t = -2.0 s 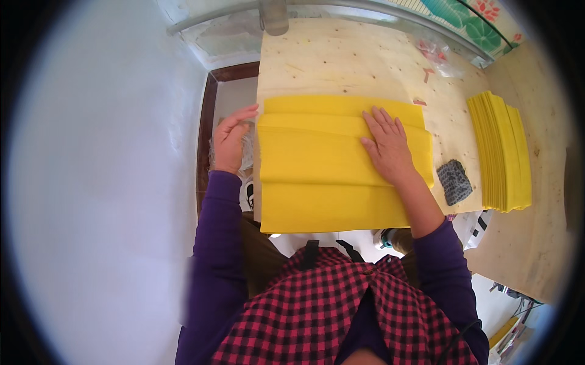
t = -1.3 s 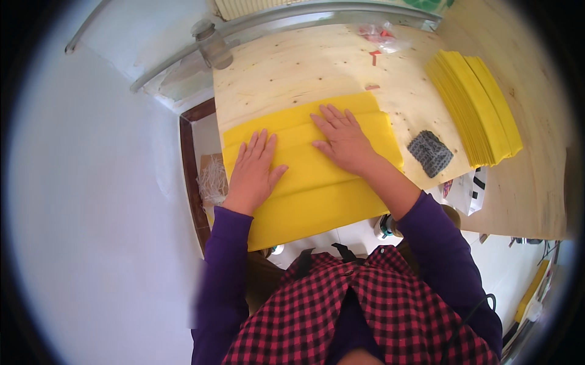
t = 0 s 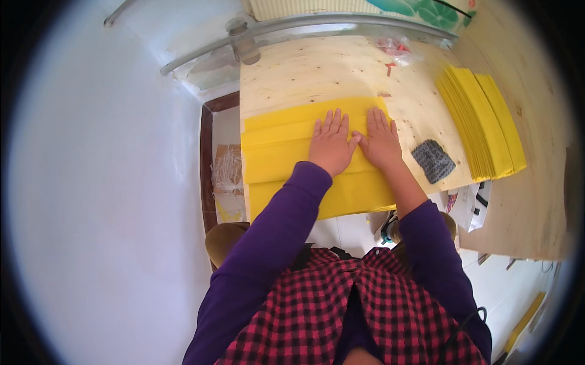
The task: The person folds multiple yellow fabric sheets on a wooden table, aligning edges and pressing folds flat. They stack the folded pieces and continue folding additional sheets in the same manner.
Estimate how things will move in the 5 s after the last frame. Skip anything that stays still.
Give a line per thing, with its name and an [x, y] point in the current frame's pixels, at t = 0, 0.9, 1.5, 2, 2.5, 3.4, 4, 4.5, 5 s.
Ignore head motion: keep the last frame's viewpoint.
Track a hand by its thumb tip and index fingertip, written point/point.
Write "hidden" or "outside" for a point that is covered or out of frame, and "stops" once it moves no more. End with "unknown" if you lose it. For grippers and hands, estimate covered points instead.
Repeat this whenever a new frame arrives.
folded yellow fabric bundle: [315, 148] [315, 148] [319, 148] [313, 139] [414, 62] [455, 76] [451, 61] [458, 120] [495, 137]
left hand: [355, 139]/[341, 115] [298, 138]/[275, 120] [300, 136]/[275, 118] [278, 134]/[232, 117] [410, 79]/[398, 56] [446, 93]/[443, 85] [446, 87]/[444, 80] [434, 78]/[436, 76] [483, 98]/[481, 94]
right hand: [354, 132]/[372, 110] [327, 139]/[342, 114] [325, 126]/[324, 114] [325, 120]/[324, 110] [440, 83]/[433, 66] [452, 108]/[449, 101] [457, 104]/[452, 100] [474, 152]/[475, 149] [504, 199]/[506, 195]

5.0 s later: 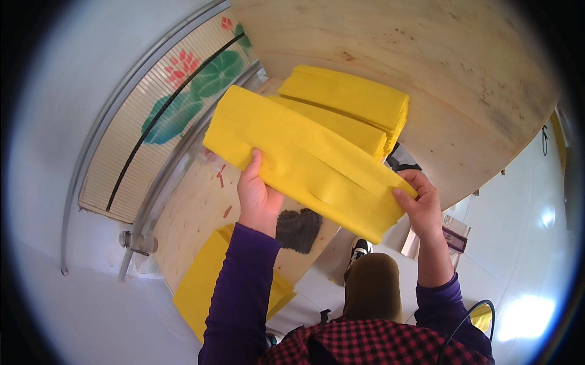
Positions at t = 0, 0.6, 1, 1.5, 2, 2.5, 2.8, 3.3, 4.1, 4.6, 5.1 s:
folded yellow fabric bundle: [306, 160] [349, 93] [348, 98] [349, 98] [341, 92] stops
stack of flat yellow fabric sheets: [212, 283] [212, 283] [212, 283] [212, 283] [212, 283] [212, 283] [212, 283] [212, 283] [212, 283] [212, 283] [219, 303]
gray knitted cloth: [298, 230] [298, 230] [298, 230] [298, 230] [298, 230] [298, 230] [298, 230] [293, 227] [286, 228] stops
left hand: [254, 149]/[260, 135] [301, 69]/[300, 65] [301, 75]/[298, 73] [294, 76]/[285, 77] [277, 76]/[267, 78] [189, 157]/[181, 152] [157, 263]/[150, 255] [173, 324]/[167, 314] [193, 362]/[193, 353] [195, 343]/[194, 333] [208, 326]/[204, 316]
right hand: [394, 189]/[396, 179] [408, 97]/[412, 91] [398, 86]/[401, 85] [396, 90]/[401, 85] [407, 103]/[411, 92] [401, 102]/[407, 92] [417, 147]/[432, 127] [303, 231]/[292, 217] [289, 239]/[288, 225] [304, 263]/[302, 248] [276, 251]/[280, 234]

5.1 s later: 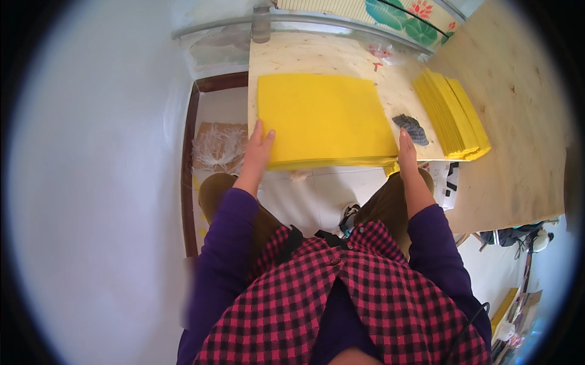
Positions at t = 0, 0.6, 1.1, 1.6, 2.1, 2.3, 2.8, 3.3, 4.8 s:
left hand: [271, 129]/[261, 120] [273, 132]/[259, 119] [261, 123]/[263, 119] [274, 89]/[272, 85] [272, 101]/[270, 96] [267, 92]/[266, 87] [269, 107]/[273, 98] [271, 112]/[273, 107] [272, 115]/[273, 111]
right hand: [403, 132]/[401, 128] [392, 138]/[391, 133] [393, 128]/[389, 125] [362, 98]/[363, 95] [369, 111]/[370, 104] [372, 109]/[374, 100] [376, 112]/[376, 104] [379, 116]/[377, 108] [373, 118]/[371, 112]

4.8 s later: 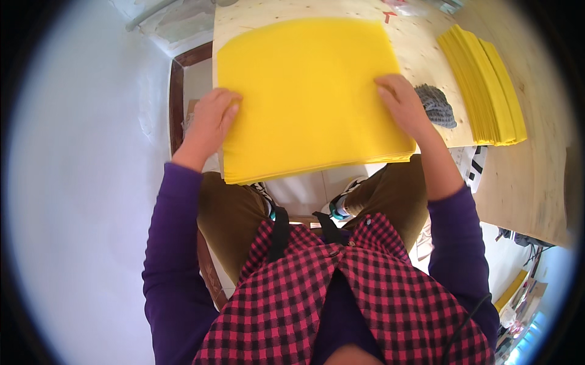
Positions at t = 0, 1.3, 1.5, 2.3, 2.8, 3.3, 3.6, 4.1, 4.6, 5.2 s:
left hand: [236, 109]/[238, 102] [237, 131]/[238, 117] [234, 128]/[236, 120] [235, 134]/[235, 128] [235, 132]/[235, 127] [236, 137]/[236, 130] [236, 134]/[236, 130] [232, 132]/[233, 128] [233, 137]/[234, 132] [232, 139]/[233, 133]
right hand: [382, 94]/[380, 84] [381, 111]/[379, 99] [383, 109]/[382, 101] stops

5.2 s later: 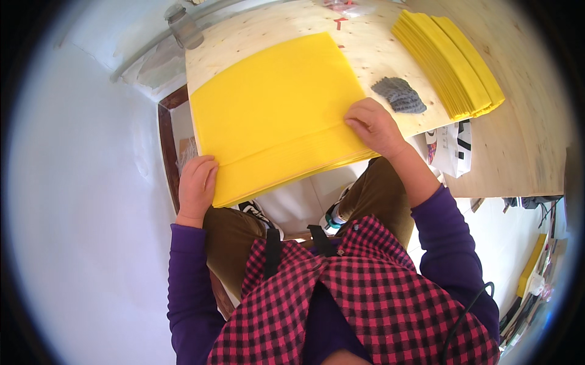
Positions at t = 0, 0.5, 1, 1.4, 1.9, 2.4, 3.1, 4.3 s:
left hand: [214, 168]/[214, 163] [203, 165]/[198, 148] [194, 138]/[199, 118] [328, 102]/[333, 88] [338, 112]/[337, 93] stops
right hand: [353, 120]/[351, 116] [391, 101]/[378, 92] [400, 109]/[392, 104] [390, 97]/[392, 91] [391, 94]/[397, 90] [394, 87]/[396, 91] [389, 104]/[385, 103] [364, 121]/[358, 112]

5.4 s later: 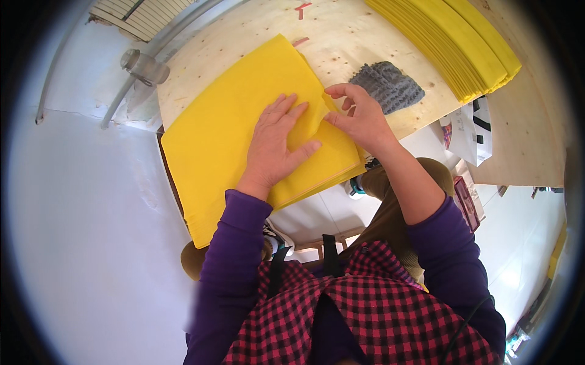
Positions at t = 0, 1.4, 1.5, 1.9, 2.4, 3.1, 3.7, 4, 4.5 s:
left hand: [313, 140]/[303, 106] [301, 132]/[296, 112] [300, 132]/[296, 113] [299, 129]/[292, 95] [295, 129]/[309, 113] [306, 146]/[306, 109] [289, 134]/[301, 107] [294, 137]/[307, 123] [312, 152]/[310, 123]
right hand: [326, 116]/[329, 90] [353, 92]/[354, 94] [367, 90]/[369, 86] [374, 84]/[378, 82] [339, 121]/[337, 115] [329, 106]/[330, 103] [337, 128]/[336, 120] [333, 117]/[336, 116] [327, 110]/[332, 108]

